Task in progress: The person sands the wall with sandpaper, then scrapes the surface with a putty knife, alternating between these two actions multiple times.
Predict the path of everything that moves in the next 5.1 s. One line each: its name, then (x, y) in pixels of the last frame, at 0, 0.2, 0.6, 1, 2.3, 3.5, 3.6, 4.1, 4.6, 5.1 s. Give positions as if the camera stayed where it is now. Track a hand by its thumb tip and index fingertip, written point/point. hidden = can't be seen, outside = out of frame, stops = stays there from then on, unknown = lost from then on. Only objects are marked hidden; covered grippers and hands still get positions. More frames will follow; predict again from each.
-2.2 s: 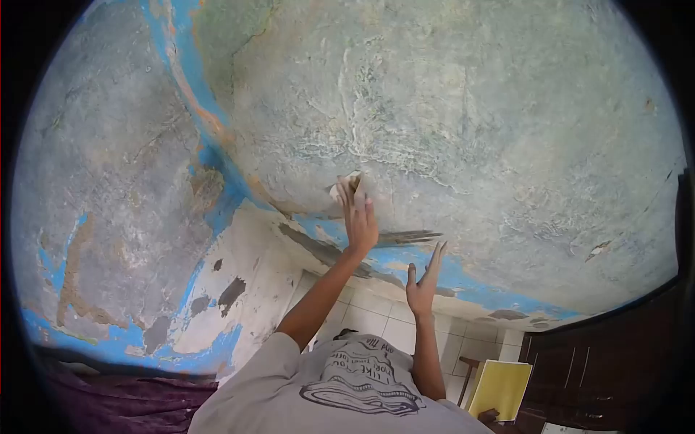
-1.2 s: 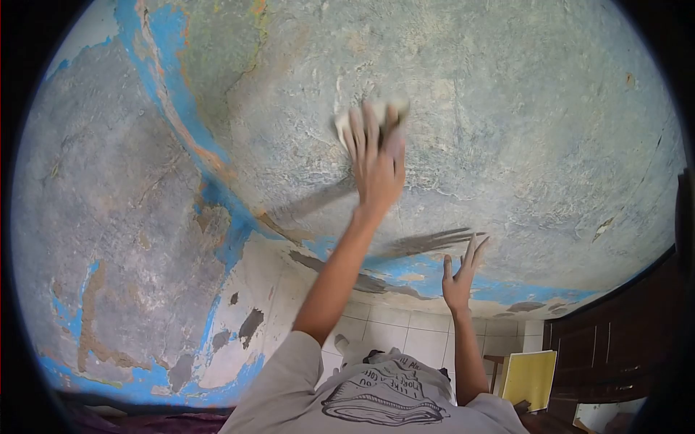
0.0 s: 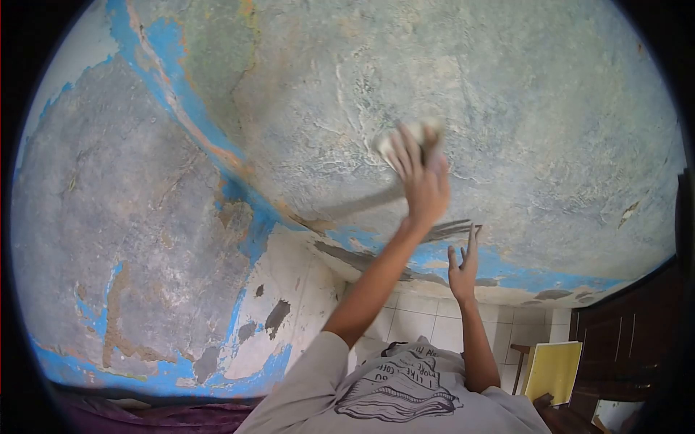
folded sandpaper: (408, 145) (396, 122) (402, 158) (347, 68) (419, 191) (408, 234) (417, 220) (401, 188) (396, 187) (389, 190)
left hand: (445, 158)/(435, 128) (435, 136)/(424, 105) (430, 164)/(419, 139) (394, 82)/(377, 47) (443, 207)/(438, 182) (329, 237)/(335, 227) (320, 221)/(324, 206) (323, 198)/(309, 175) (335, 197)/(315, 177) (340, 199)/(318, 179)
right hand: (453, 246)/(475, 224) (470, 247)/(490, 226) (464, 267)/(483, 249) (460, 269)/(475, 254) (464, 276)/(479, 263) (414, 245)/(405, 214) (423, 232)/(414, 199) (391, 191)/(382, 174) (391, 185)/(388, 169) (388, 191)/(379, 172)

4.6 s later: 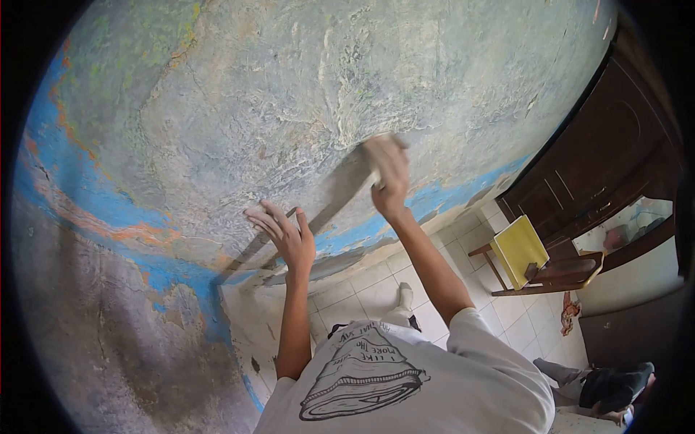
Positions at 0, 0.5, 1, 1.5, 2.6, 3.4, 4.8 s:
folded sandpaper: (384, 158) (372, 166) (385, 160) (385, 156) (384, 151) (383, 153) (375, 145)
left hand: (300, 209)/(261, 200) (303, 209)/(263, 202) (305, 210)/(262, 203) (310, 211)/(264, 203) (319, 215)/(267, 205) (320, 220)/(270, 206) (313, 219)/(270, 209)
right hand: (375, 160)/(369, 144) (368, 169)/(354, 153) (364, 166)/(361, 148) (376, 166)/(372, 138) (368, 159)/(373, 134) (375, 161)/(372, 133) (366, 152)/(364, 123)

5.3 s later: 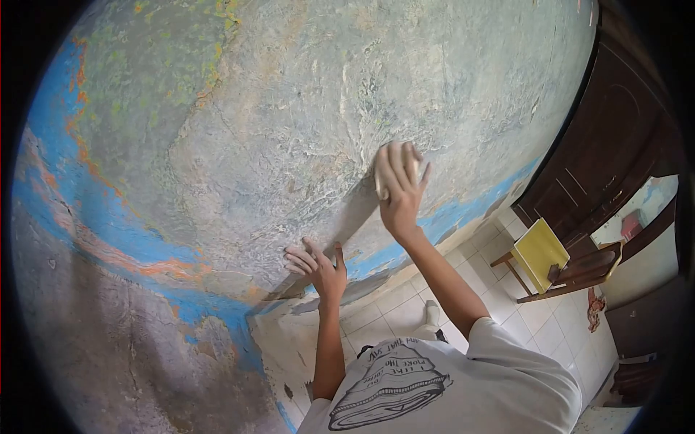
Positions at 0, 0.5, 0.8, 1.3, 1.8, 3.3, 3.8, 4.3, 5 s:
folded sandpaper: (396, 170) (390, 179) (389, 175) (387, 179) (391, 158) (394, 105) (396, 97) (434, 214) (483, 241)
left hand: (339, 246)/(299, 239) (337, 247)/(300, 239) (332, 247)/(301, 240) (332, 248)/(301, 241) (332, 246)/(303, 240) (349, 251)/(319, 242) (355, 256)/(324, 245) (414, 245)/(421, 235) (485, 243)/(478, 238)
right hand: (383, 180)/(378, 152) (392, 194)/(379, 161) (380, 190)/(376, 154) (378, 194)/(377, 159) (383, 175)/(380, 136) (380, 131)/(376, 82) (384, 118)/(377, 73) (437, 225)/(426, 207) (489, 244)/(491, 256)

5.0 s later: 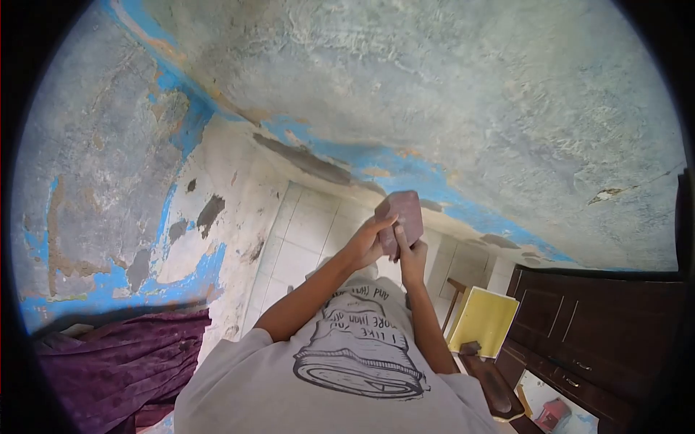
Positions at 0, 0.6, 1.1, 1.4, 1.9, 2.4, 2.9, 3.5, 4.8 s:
folded sandpaper: (399, 220) (321, 177) (335, 143) (322, 136) (317, 135) (325, 137) (315, 134) (342, 141) (299, 131)
left hand: (392, 221)/(401, 214) (323, 158)/(328, 158) (327, 134)/(321, 136) (320, 129)/(316, 132) (316, 127)/(327, 132) (325, 130)/(322, 135) (316, 129)/(317, 133) (336, 136)/(347, 140) (296, 126)/(299, 128)
right hand: (398, 229)/(394, 243) (409, 216)/(403, 219) (385, 145)/(379, 151) (374, 148)/(374, 152) (375, 139)/(375, 141) (395, 146)/(409, 143) (384, 144)/(419, 151) stops

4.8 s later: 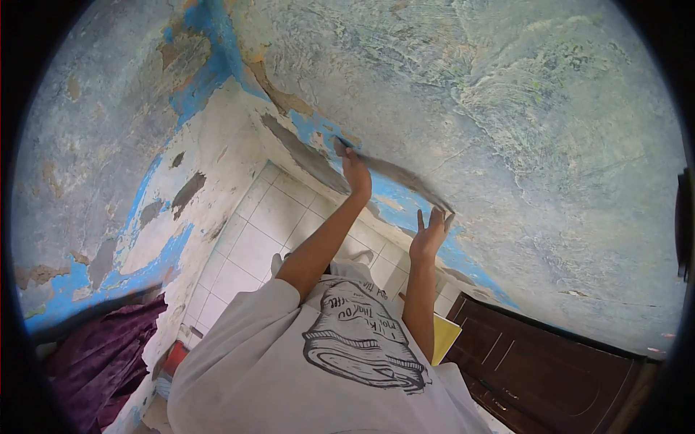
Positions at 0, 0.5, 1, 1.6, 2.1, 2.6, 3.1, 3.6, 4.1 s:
folded sandpaper: (343, 148) (377, 169) (357, 155) (394, 179) (391, 176) (404, 185) (436, 203) (455, 218) (450, 288)
left hand: (348, 146)/(339, 141) (384, 168)/(371, 161) (365, 157)/(363, 155) (401, 181)/(396, 180) (398, 177)/(383, 169) (414, 184)/(394, 175) (447, 207)/(427, 192) (467, 224)/(448, 207) (454, 283)/(450, 275)
right hand: (435, 209)/(451, 214) (434, 210)/(447, 214) (434, 213)/(448, 214) (444, 224)/(455, 229) (456, 234)/(467, 241) (462, 244)/(471, 249) (486, 259)/(487, 261) (491, 275)/(492, 272) (470, 290)/(459, 280)

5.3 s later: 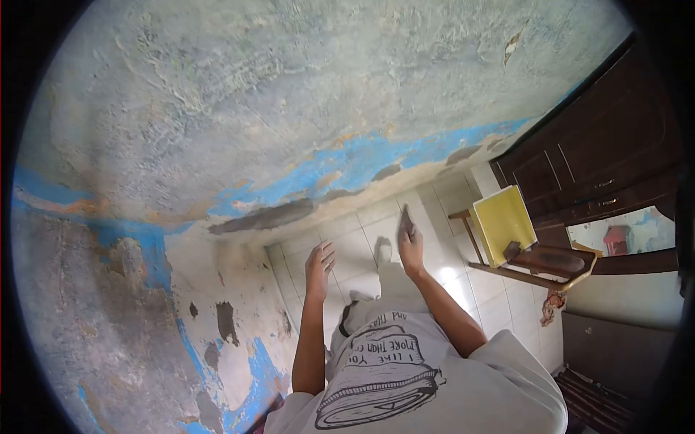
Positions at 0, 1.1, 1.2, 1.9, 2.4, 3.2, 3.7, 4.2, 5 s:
folded sandpaper: (407, 222) (470, 61) (433, 66) (493, 53) (403, 71) (503, 60) (408, 67) (509, 50) (486, 43)
left hand: (319, 247)/(328, 242) (314, 79)/(282, 62) (312, 80)/(281, 62) (313, 80)/(280, 64) (328, 80)/(287, 66) (329, 84)/(288, 69) (327, 84)/(286, 70) (328, 93)/(290, 76) (283, 153)/(258, 137)
right hand: (391, 233)/(391, 220) (456, 64)/(462, 46) (435, 71)/(438, 50) (475, 53)/(470, 38) (422, 71)/(424, 45) (473, 60)/(483, 46) (423, 70)/(422, 43) (487, 50)/(502, 35) (476, 45)/(496, 34)

